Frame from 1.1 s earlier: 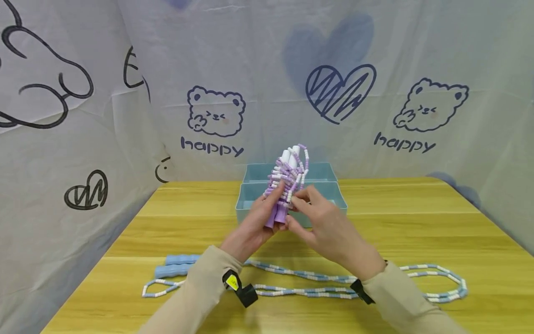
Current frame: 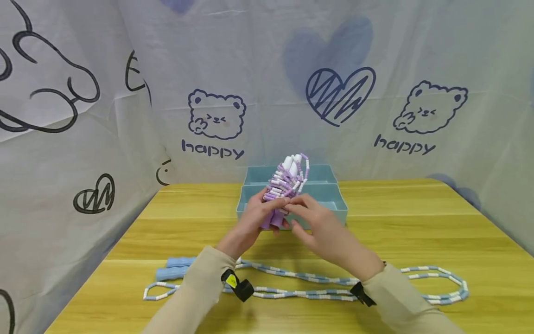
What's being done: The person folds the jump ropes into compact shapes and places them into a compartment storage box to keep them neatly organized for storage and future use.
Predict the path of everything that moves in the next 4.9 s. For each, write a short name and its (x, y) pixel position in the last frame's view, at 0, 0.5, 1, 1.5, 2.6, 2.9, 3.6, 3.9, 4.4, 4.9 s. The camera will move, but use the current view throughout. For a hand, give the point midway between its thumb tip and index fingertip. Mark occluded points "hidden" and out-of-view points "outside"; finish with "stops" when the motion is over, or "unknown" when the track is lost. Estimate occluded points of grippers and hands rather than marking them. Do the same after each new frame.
purple and white beaded jump rope: (285, 186) (278, 201) (277, 225) (278, 228) (274, 181) (284, 168) (295, 173) (294, 179) (287, 178) (287, 178)
left hand: (285, 194) (270, 207) (267, 221) (267, 226) (264, 184) (274, 173) (286, 175) (284, 178) (264, 178) (250, 185)
right hand: (283, 213) (303, 202) (323, 185) (318, 178) (316, 181) unknown

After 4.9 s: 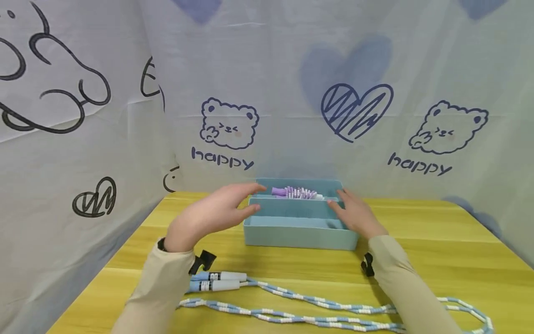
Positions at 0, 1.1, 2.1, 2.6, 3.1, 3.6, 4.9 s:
blue and white beaded jump rope: (317, 309) (285, 295) (314, 203) (310, 209) (311, 218) (309, 226) (329, 216)
left hand: (262, 199) (230, 282) (253, 223) (263, 224) (260, 227) (260, 230) (316, 231)
right hand: (327, 194) (303, 289) (369, 194) (358, 214) (355, 215) (347, 230) (333, 214)

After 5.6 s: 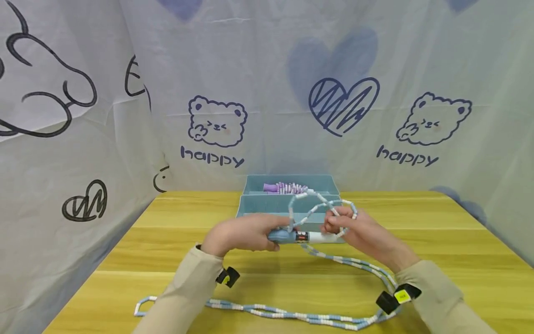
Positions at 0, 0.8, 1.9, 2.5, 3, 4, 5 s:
blue and white beaded jump rope: (309, 234) (288, 200) (302, 236) (301, 236) (300, 232) (311, 231) (296, 206)
left hand: (284, 238) (274, 212) (285, 238) (294, 242) (301, 237) (293, 233) (282, 204)
right hand: (323, 219) (297, 228) (307, 223) (304, 221) (302, 224) (329, 211) (308, 254)

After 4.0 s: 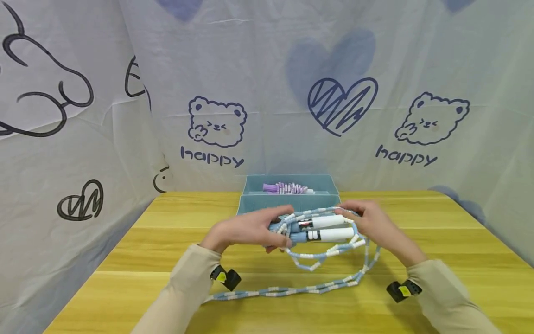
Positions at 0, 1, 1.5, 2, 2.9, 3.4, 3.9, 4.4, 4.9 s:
blue and white beaded jump rope: (310, 230) (295, 205) (301, 212) (302, 229) (304, 231) (306, 231) (302, 234) (305, 240) (307, 234)
left hand: (293, 231) (282, 203) (292, 211) (299, 231) (294, 230) (293, 232) (291, 234) (296, 240) (303, 229)
right hand: (329, 210) (308, 252) (296, 240) (305, 221) (312, 222) (326, 215) (336, 207) stops

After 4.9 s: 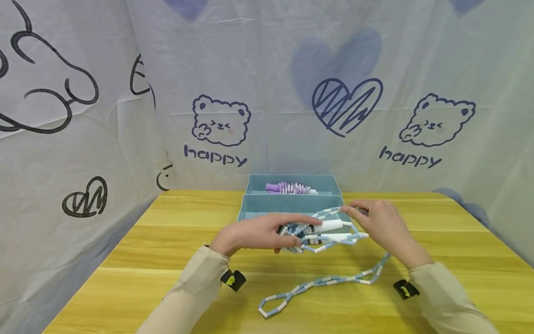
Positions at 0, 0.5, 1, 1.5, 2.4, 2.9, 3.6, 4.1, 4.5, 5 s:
blue and white beaded jump rope: (310, 234) (299, 214) (299, 211) (304, 224) (306, 228) (302, 230) (306, 232) (303, 224) (295, 210) (298, 211)
left hand: (307, 229) (291, 213) (291, 209) (298, 226) (295, 230) (293, 232) (303, 225) (300, 220) (289, 209) (293, 213)
right hand: (336, 208) (326, 230) (307, 254) (303, 240) (313, 219) (342, 198) (347, 201) (348, 206) (333, 233) (314, 251)

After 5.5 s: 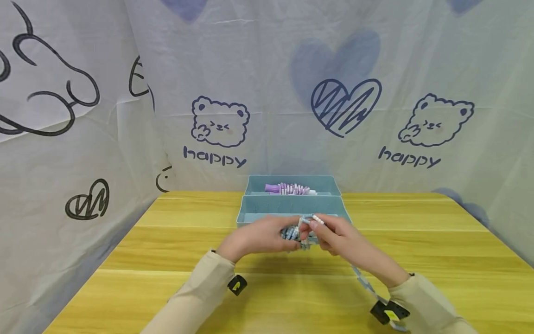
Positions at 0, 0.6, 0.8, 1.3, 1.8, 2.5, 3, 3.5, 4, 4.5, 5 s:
blue and white beaded jump rope: (300, 232) (300, 231) (303, 229) (301, 227) (306, 231) (310, 223) (298, 210) (298, 215) (310, 226) (320, 243) (317, 224)
left hand: (301, 230) (304, 228) (299, 225) (292, 223) (300, 225) (306, 216) (292, 206) (291, 210) (306, 219) (317, 234) (311, 214)
right hand: (302, 225) (299, 222) (308, 222) (332, 204) (338, 199) (340, 224) (316, 249) (310, 247) (314, 214) (326, 212) (335, 210)

